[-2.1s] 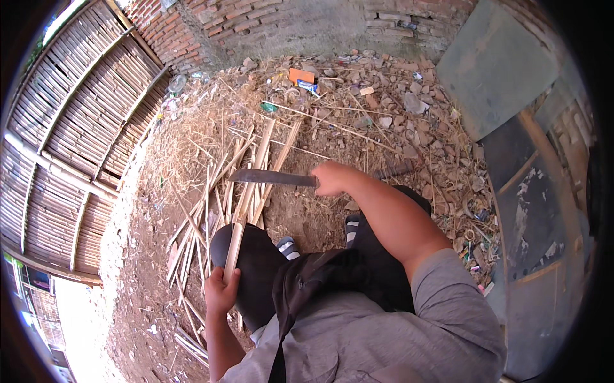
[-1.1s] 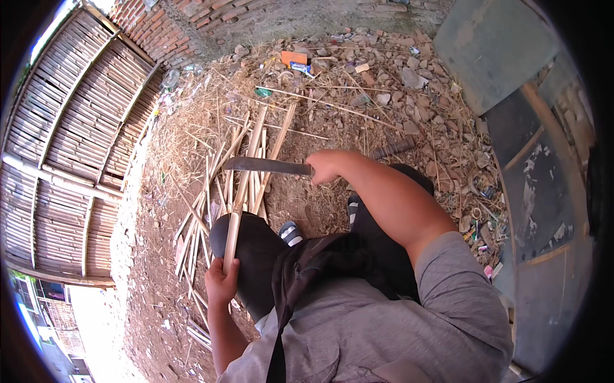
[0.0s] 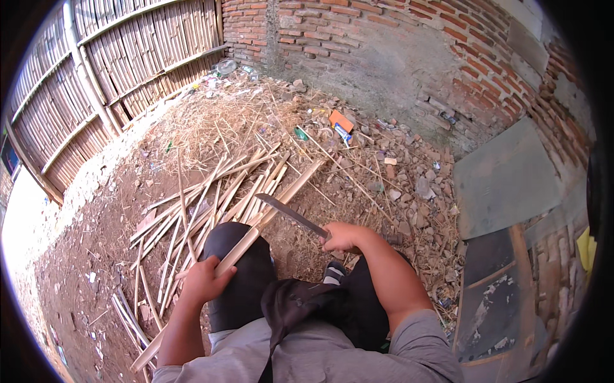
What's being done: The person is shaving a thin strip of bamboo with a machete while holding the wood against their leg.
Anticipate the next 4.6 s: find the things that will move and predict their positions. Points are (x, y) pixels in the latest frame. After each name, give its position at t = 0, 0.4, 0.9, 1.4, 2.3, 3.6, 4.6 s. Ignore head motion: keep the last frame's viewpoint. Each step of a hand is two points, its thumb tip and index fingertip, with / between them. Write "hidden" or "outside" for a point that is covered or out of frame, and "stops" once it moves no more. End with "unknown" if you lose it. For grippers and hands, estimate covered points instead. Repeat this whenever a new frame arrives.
machete with dark blade: (297, 218) (302, 210) (282, 220) (289, 210) (278, 218) (278, 219) (308, 191)
right hand: (325, 252)/(325, 244) (331, 241)/(339, 229) (319, 240)/(319, 230) (324, 236)/(323, 226) (313, 244)/(310, 234) (309, 244)/(311, 234) (327, 224)/(334, 217)

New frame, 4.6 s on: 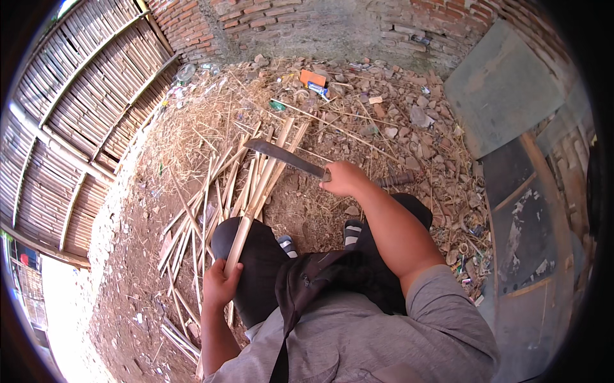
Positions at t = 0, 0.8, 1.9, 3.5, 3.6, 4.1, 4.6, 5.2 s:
machete with dark blade: (293, 160) (290, 159) (287, 159) (283, 181) (291, 172) stops
right hand: (323, 186)/(330, 176) (318, 189)/(325, 177) (312, 194)/(318, 182) (323, 202)/(321, 191) (328, 197)/(328, 187) (322, 198)/(324, 187) stops

